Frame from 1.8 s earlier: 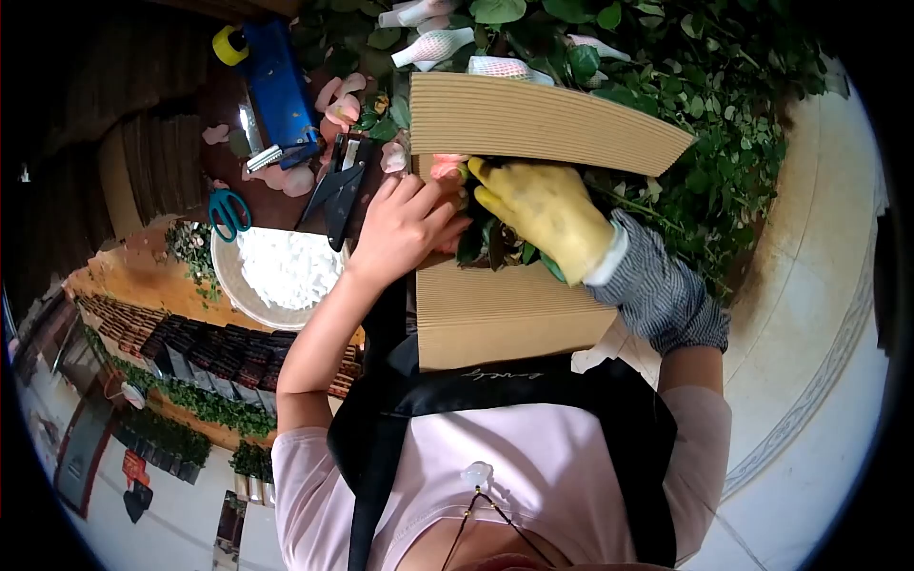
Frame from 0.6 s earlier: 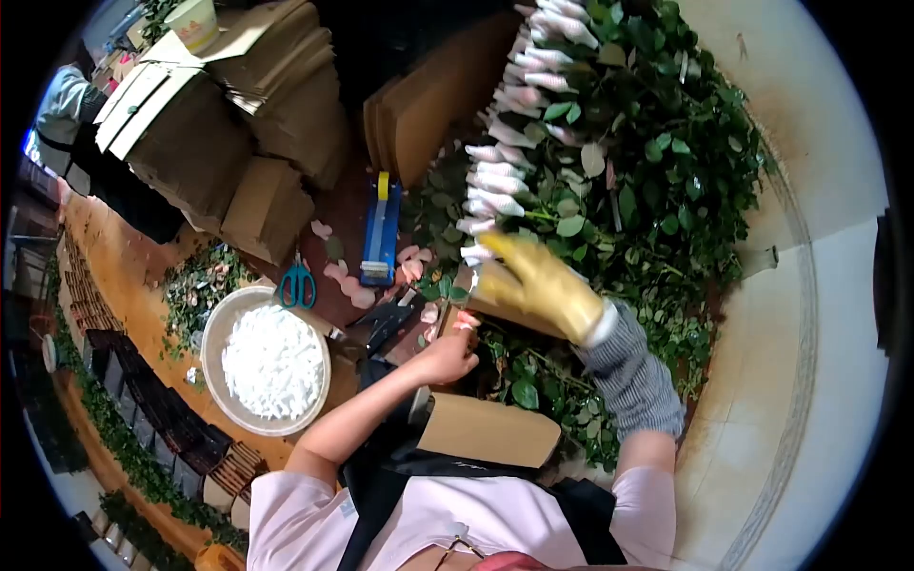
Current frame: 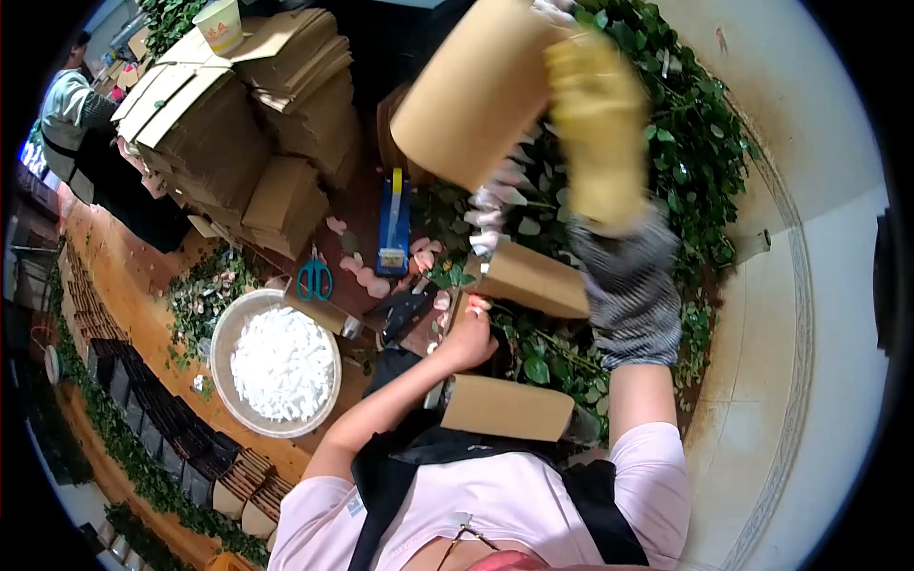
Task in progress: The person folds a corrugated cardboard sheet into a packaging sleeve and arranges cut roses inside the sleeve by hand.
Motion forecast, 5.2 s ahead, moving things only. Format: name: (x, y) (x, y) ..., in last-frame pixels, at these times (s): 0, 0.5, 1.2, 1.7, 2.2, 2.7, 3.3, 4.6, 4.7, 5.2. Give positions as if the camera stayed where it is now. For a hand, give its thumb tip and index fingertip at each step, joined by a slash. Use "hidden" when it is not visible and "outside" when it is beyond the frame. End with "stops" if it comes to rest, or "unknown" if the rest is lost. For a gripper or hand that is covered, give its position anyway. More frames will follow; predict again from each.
large corrugated cardboard sheet: (471, 89) (560, 273) (531, 274) (540, 276) (533, 268) (531, 272) (534, 268) (541, 271) (543, 272) (539, 258)
small cardboard strip: hidden hidden hidden hidden hidden (272, 185) (475, 331) (480, 327) (483, 328) (480, 314)
long-stemmed pink rose: hidden hidden hidden hidden hidden hidden hidden (726, 323) (679, 342) (522, 380)
left hand: (493, 339)/(479, 317) (471, 307)/(492, 339) (460, 349)/(437, 348) (535, 299)/(528, 290) (305, 188)/(289, 176) (286, 216)/(245, 184) (475, 324)/(464, 326) (483, 359)/(488, 337) (485, 360)/(494, 337) (484, 359)/(483, 348)
right hand: (553, 51)/(549, 39) (506, 345)/(509, 340) (497, 360)/(490, 314) (494, 368)/(483, 323) (484, 368)/(487, 313) (489, 363)/(488, 312) (504, 352)/(498, 332) (702, 325)/(710, 312) (702, 340)/(708, 326) (546, 385)/(547, 388)

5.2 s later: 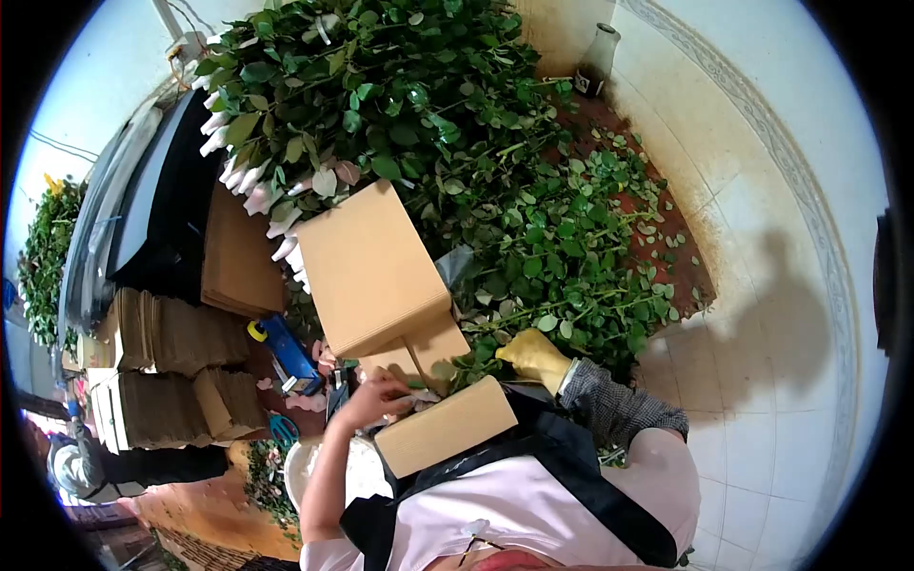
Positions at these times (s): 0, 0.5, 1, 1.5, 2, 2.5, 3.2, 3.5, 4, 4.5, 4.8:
long-stemmed pink rose: hidden hidden hidden (332, 35) (348, 108) (440, 336) (491, 350) (480, 354) stops
bunch of roses with netted buds: hidden hidden hidden hidden hidden hidden hidden (320, 112) (364, 132) (402, 193) (401, 169)
right hand: (502, 361)/(508, 360) (467, 238)/(463, 225) (461, 238)/(456, 216) (357, 27)/(355, 13) (410, 99)/(408, 92) (536, 303)/(508, 292) (551, 289)/(543, 258) (360, 99)/(348, 73) (383, 119)/(382, 114) (409, 165)/(397, 151) (408, 141)/(392, 118)

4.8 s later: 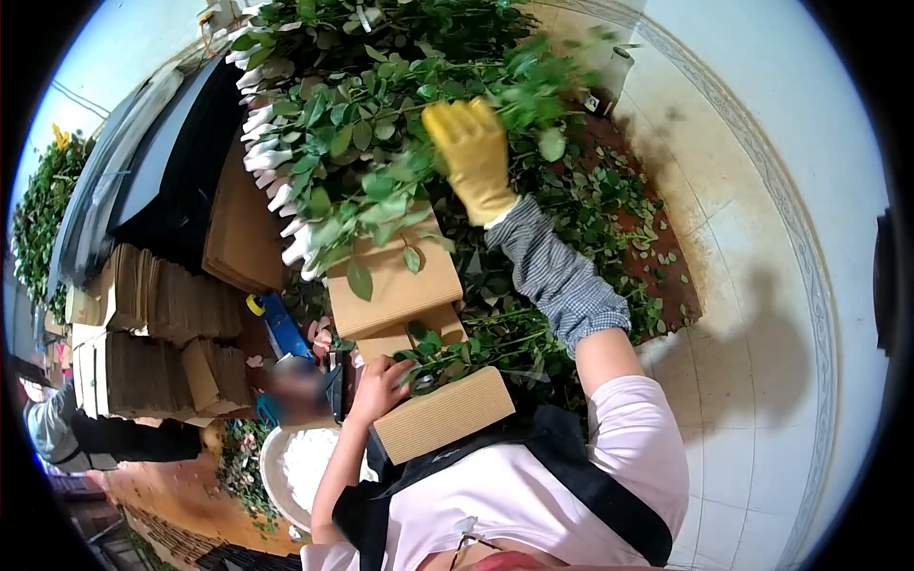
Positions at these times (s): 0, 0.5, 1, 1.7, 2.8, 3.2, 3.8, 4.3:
bunch of roses with netted buds: (428, 157) (496, 176) (509, 256) (485, 246) stops
long-stemmed pink rose: hidden hidden hidden (493, 152) (478, 354) stops
long-stemmed pink rose: hidden hidden hidden hidden hidden (402, 210) (448, 146) (502, 240)
left hand: (408, 383)/(410, 361) (407, 384)/(410, 362) (408, 384)/(409, 362) (406, 384)/(409, 362) (407, 383)/(396, 353) stops
right hand: (440, 131)/(428, 108) (562, 121)/(545, 99) (552, 238)/(549, 213) (534, 191)/(528, 170) (469, 216)/(451, 184) (429, 186)/(425, 183) (538, 124)/(518, 106) (551, 255)/(540, 240)

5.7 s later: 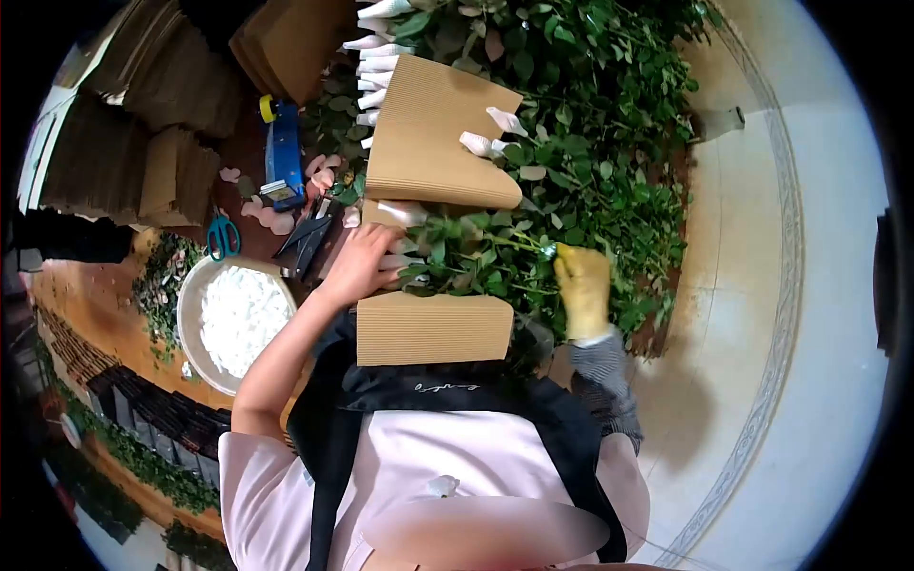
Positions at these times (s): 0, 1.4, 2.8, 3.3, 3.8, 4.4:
long-stemmed pink rose: (464, 283) hidden (441, 272) (408, 282) (411, 282) (426, 288)
long-stemmed pink rose: (471, 263) (497, 278) (398, 232) stops
long-stemmed pink rose: (486, 233) (504, 257) (413, 210) stops
long-stemmed pink rose: hidden outside (438, 219) stops
white foam bud net: hidden hidden (385, 276) (384, 276) (391, 274) (346, 299)
white foam bud net: hidden outside (384, 203) stops
left hand: (395, 276)/(400, 237) (399, 271)/(402, 235) (359, 260)/(352, 230) (389, 288)/(365, 283) (381, 283)/(367, 285) (384, 266)/(363, 262)
right hand: (558, 261)/(559, 249) outside (543, 268)/(543, 239) (406, 280)/(426, 274) (415, 277)/(428, 274) (411, 266)/(392, 248)

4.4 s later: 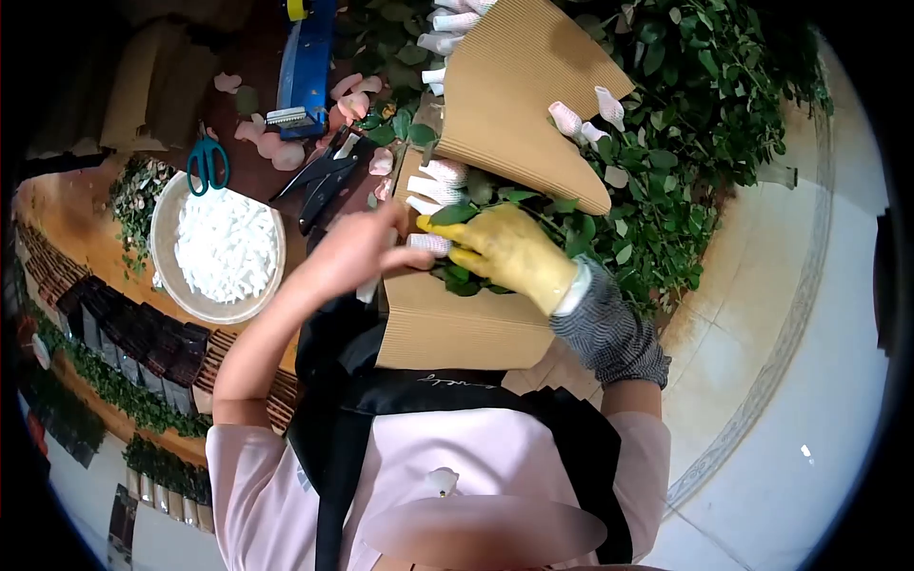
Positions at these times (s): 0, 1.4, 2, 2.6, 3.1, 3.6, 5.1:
long-stemmed pink rose: (448, 248) (441, 242) (441, 242) (441, 242) (441, 242) (425, 242) (480, 250)
long-stemmed pink rose: (488, 198) (462, 200) (471, 202) (469, 200) (469, 200) (469, 200) (448, 210)
white foam bud net: (434, 190) (446, 197) (399, 181) hidden hidden hidden hidden
white foam bud net: (444, 171) (444, 171) (444, 171) (394, 169) hidden hidden hidden
left hand: (422, 249)/(392, 234) (444, 205)/(417, 193) (407, 179)/(387, 179) (371, 199)/(362, 191) (300, 239)/(298, 239) (398, 228)/(405, 213) (421, 258)/(430, 231)
right hand: (454, 253)/(434, 225) (481, 210)/(487, 217) (490, 208)/(501, 204) (491, 186)/(500, 184) (454, 261)/(447, 235) (442, 258)/(458, 243) (461, 213)/(461, 213)

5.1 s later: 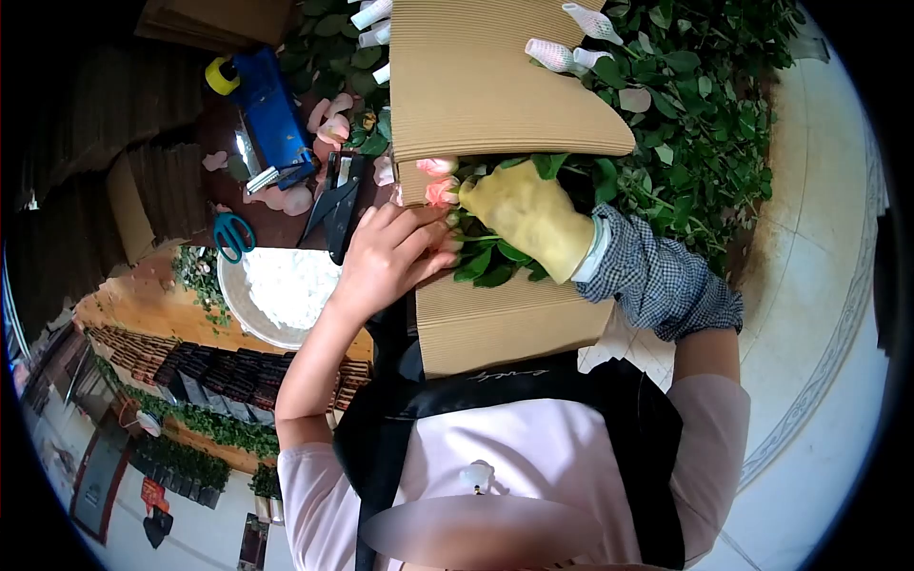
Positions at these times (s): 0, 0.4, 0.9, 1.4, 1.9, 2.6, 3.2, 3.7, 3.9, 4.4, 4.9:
large corrugated cardboard sheet: (493, 93) (493, 93) (493, 93) (493, 93) (592, 329) (510, 261) (512, 279) (484, 271) (495, 250) (500, 251) (513, 238)
small cardboard strip: hidden hidden hidden hidden hidden (135, 193) (447, 239) (441, 209) (446, 217) (441, 196) (455, 198)
long-stemmed pink rose: (486, 267) (486, 266) (490, 265) (525, 248) hidden hidden hidden hidden hidden hidden hidden
long-stemmed pink rose: (483, 247) (481, 246) (489, 254) (545, 247) hidden hidden hidden hidden hidden hidden hidden
long-stemmed pink rose: (468, 170) (468, 170) (465, 167) (513, 172) hidden hidden hidden hidden hidden hidden hidden
left hand: (445, 259)/(443, 231) (453, 251)/(440, 232) (451, 226)/(445, 195) (456, 230)/(446, 205) (476, 243)/(476, 197) (154, 208)/(122, 220) (424, 235)/(437, 229) (455, 238)/(426, 244) (500, 366)/(509, 314) (477, 255)/(453, 253) (474, 255)/(457, 250)
right hand: (477, 196)/(479, 195) (483, 189)/(489, 171) (471, 188)/(485, 156) (600, 126)/(598, 79) (770, 266)/(723, 193) (492, 250)/(460, 187) (502, 259)/(479, 205) (482, 247)/(454, 180) (489, 260)/(459, 185) (494, 249)/(460, 199) unknown

